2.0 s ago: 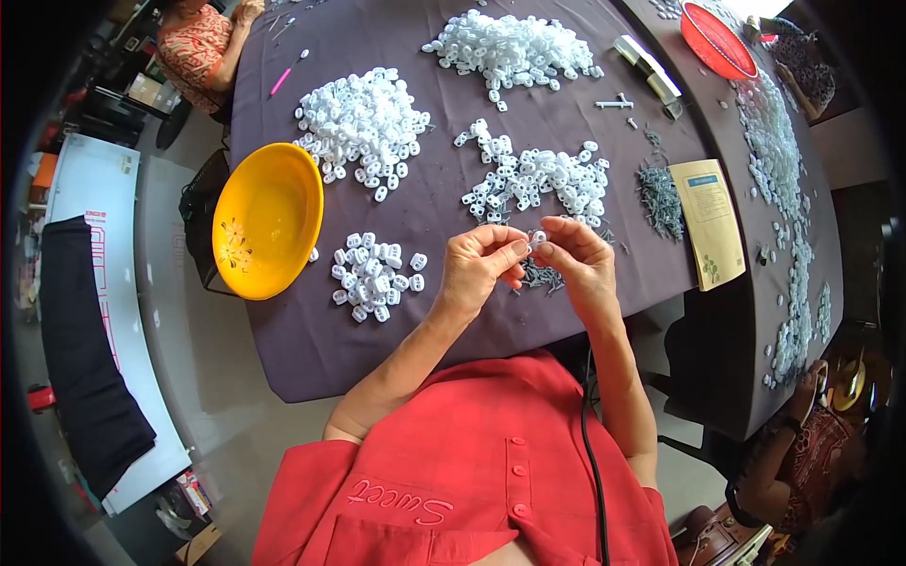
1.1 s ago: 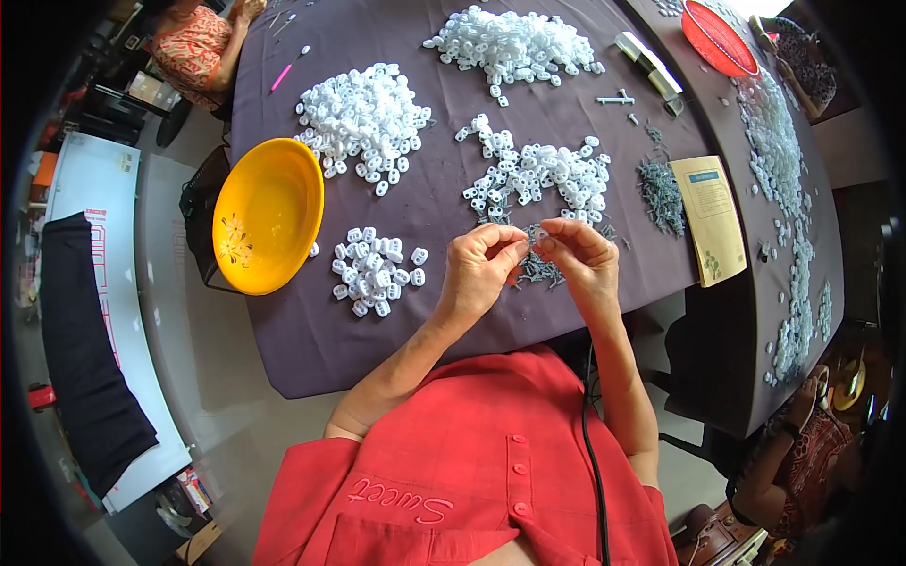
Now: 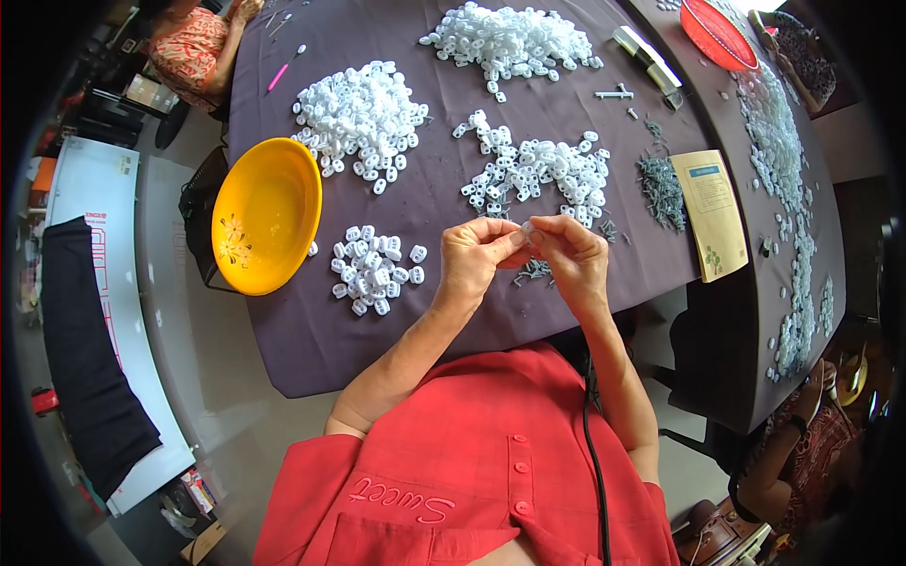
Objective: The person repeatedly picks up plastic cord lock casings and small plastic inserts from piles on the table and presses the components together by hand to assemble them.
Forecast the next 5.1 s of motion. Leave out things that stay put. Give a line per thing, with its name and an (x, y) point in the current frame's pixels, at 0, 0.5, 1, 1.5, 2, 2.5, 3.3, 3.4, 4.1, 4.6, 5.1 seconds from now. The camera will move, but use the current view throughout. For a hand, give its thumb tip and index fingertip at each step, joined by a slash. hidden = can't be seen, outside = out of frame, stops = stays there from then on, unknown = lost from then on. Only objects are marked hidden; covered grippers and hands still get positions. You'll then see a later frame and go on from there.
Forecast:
white plastic cord lock casing: (528, 229) (535, 232) (530, 233) (526, 239) (522, 242) (512, 240) (509, 243) (494, 245) (451, 256) (437, 263) (433, 262)
left hand: (521, 232)/(524, 231) (525, 229)/(530, 234) (520, 227)/(527, 232) (520, 233)/(526, 234) (517, 237)/(524, 241) (508, 235)/(518, 237) (501, 236)/(509, 243) (487, 237)/(494, 244) (443, 248)/(449, 256) (434, 257)/(433, 264) (435, 241)/(428, 248)
right hand: (533, 237)/(531, 226) (539, 245)/(540, 221) (528, 241)/(532, 218) (529, 247)/(528, 228) (524, 249)/(525, 234) (517, 244)/(517, 233) (567, 238)/(567, 216) (603, 227)/(602, 212) (587, 229)/(586, 224) (584, 237)/(582, 232) (586, 238)/(584, 227)

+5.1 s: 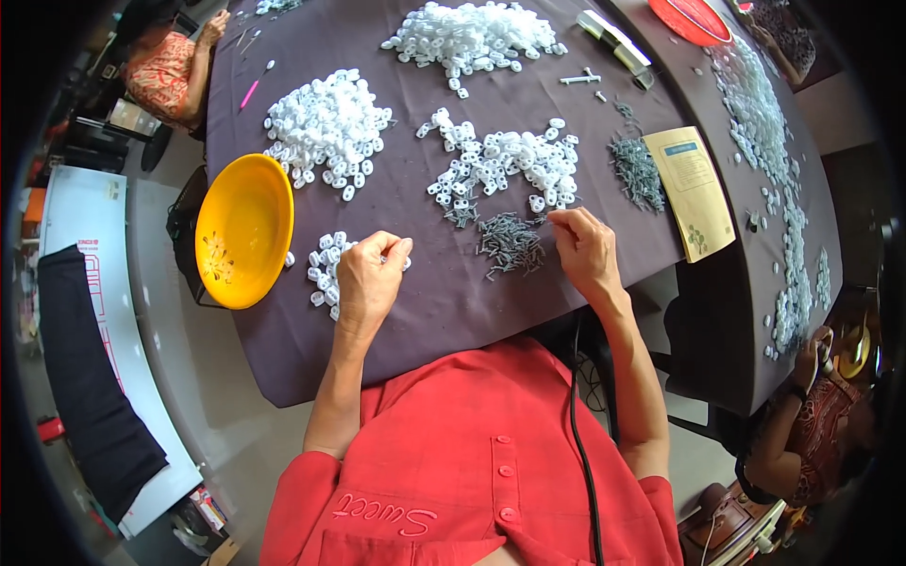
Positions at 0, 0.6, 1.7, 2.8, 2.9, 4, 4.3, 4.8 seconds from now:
white plastic cord lock casing: hidden hidden hidden hidden hidden (524, 202) (517, 203) (511, 220)
small grey plastic insert: (545, 216) (543, 240) (537, 227) (553, 221) (553, 222) hidden hidden (530, 222)
left hand: (406, 243)/(400, 250) (539, 235)/(542, 236) (526, 229)/(524, 226) (534, 211)/(533, 201) (534, 211)/(532, 202) (522, 205)/(521, 196) (513, 200)/(511, 189) (506, 216)/(509, 210)
right hand: (560, 227)/(557, 217) (549, 241)/(548, 228) (543, 238)/(545, 219) (567, 233)/(565, 223) (567, 233)/(564, 223) (566, 232)/(562, 222) (568, 231)/(563, 223) (539, 227)/(533, 221)

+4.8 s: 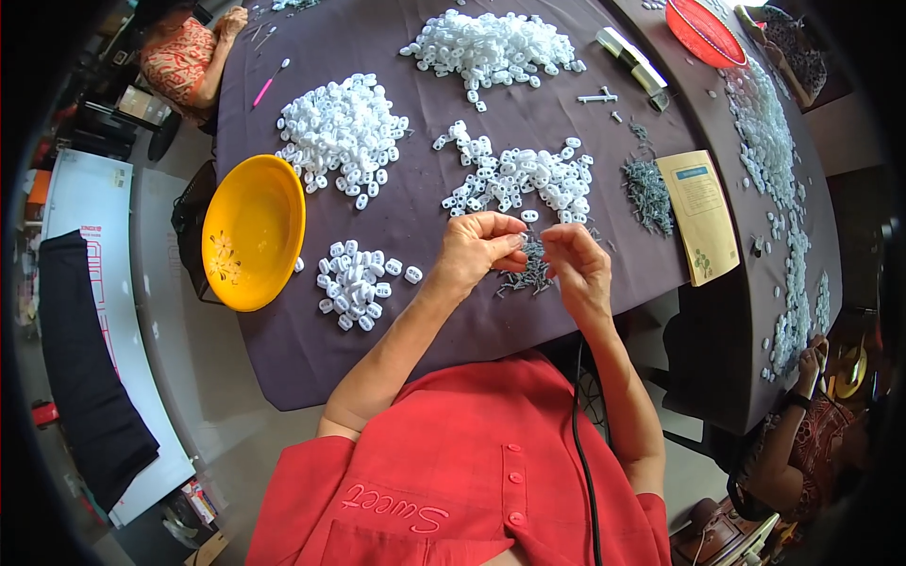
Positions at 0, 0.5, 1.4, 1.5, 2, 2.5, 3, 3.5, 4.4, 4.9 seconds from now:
white plastic cord lock casing: (524, 238) (521, 252) (510, 252) (512, 251) (514, 253) (514, 252) (515, 254) (517, 253) (507, 263) (514, 264)
small grey plastic insert: (542, 241) (523, 252) (514, 255) (516, 254) (517, 255) (516, 255) (518, 256) (518, 256) (509, 264) hidden
left hand: (519, 234)/(523, 228) (519, 250)/(524, 249) (507, 248)/(510, 249) (508, 249)/(511, 249) (509, 251)/(511, 251) (508, 250)/(511, 250) (509, 252)/(513, 252) (509, 253)/(514, 248) (503, 261)/(509, 253) (509, 263)/(512, 257)
right hand: (551, 246)/(546, 240) (528, 249)/(523, 246) (519, 260)/(516, 246) (520, 261)/(518, 247) (521, 261)/(521, 249) (521, 262)/(521, 247) (521, 263)/(523, 249) (528, 257)/(533, 246) (523, 271)/(527, 246) (523, 267)/(527, 246)

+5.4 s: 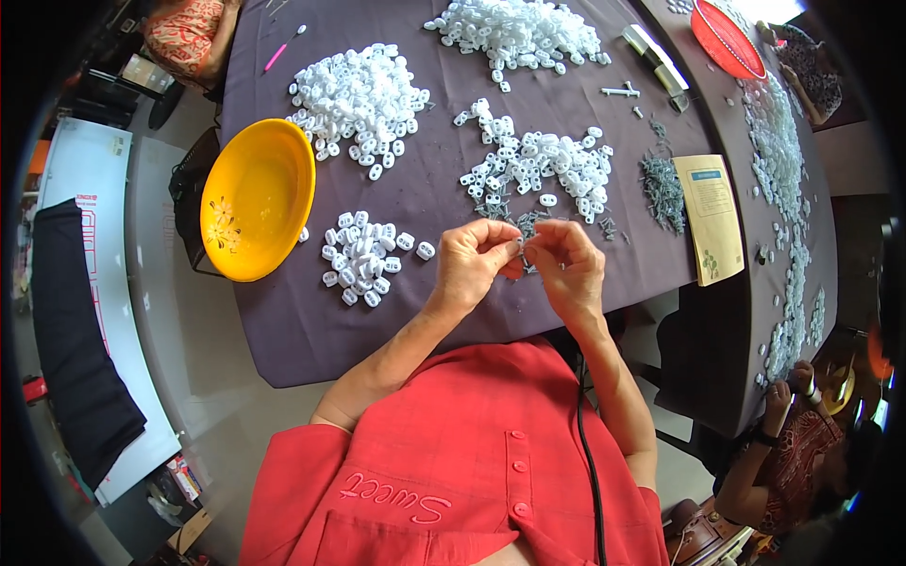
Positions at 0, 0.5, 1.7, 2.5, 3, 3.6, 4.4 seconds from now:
white plastic cord lock cover: hidden hidden (547, 199) (535, 239) (543, 226) (545, 223) (536, 225)
left hand: (516, 239)/(519, 237) (505, 237)/(509, 228) (502, 235)/(504, 230) (516, 225)/(518, 217) (516, 228)/(517, 220) (528, 232)/(530, 226) (525, 231)/(526, 222)
right hand: (531, 250)/(536, 228) (540, 239)/(541, 225) (553, 203)/(547, 189) (534, 238)/(532, 228) (548, 230)/(550, 227) (555, 228)/(557, 222) (545, 232)/(547, 220)

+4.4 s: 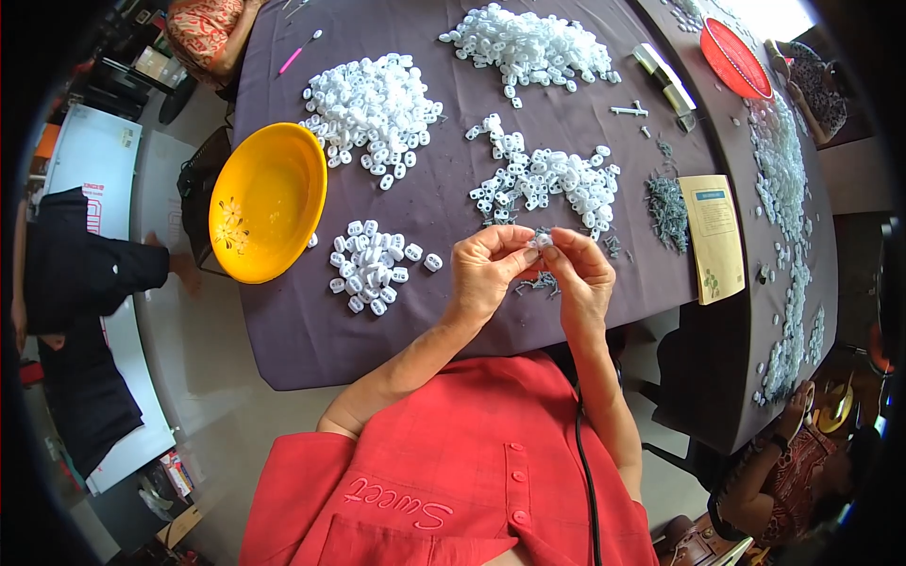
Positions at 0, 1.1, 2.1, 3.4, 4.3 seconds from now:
white plastic cord lock casing: (538, 245) (541, 249) (535, 264) (478, 285) (488, 285)
white plastic cord lock cover: (544, 241) (542, 249) (537, 264) (479, 285) (488, 285)
left hand: (533, 246)/(535, 237) (534, 247)/(537, 240) (525, 254)/(533, 261) (464, 280)/(479, 286) (476, 279)/(487, 283)
right hand: (552, 248)/(555, 235) (544, 262)/(549, 242) (532, 267)/(533, 249) (476, 292)/(475, 276) (485, 298)/(485, 277)

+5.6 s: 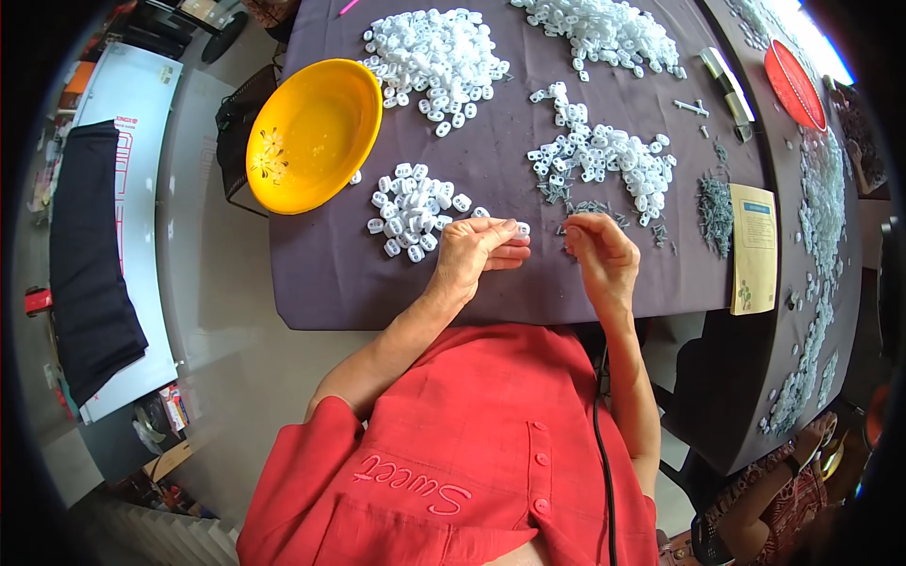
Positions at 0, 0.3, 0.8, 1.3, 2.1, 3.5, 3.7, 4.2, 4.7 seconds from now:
white plastic cord lock casing: (522, 228) (522, 226) (521, 231) (480, 224) stops
white plastic cord lock cover: (522, 228) (522, 226) (521, 231) (480, 224) stops
left hand: (510, 223)/(519, 230) (511, 220)/(518, 227) (509, 225)/(517, 232) (474, 216)/(460, 222) (585, 179)/(581, 176) (601, 219)/(601, 221) (601, 217)/(602, 218) (606, 228)/(601, 233) (604, 230)/(601, 235)
right hand: (570, 233)/(569, 222) (556, 243)/(554, 233) (539, 247)/(537, 225) (644, 233)/(645, 226) (643, 236)/(645, 232) (616, 218)/(615, 215) (613, 221)/(611, 217) (624, 226)/(624, 216) (617, 231)/(619, 222)

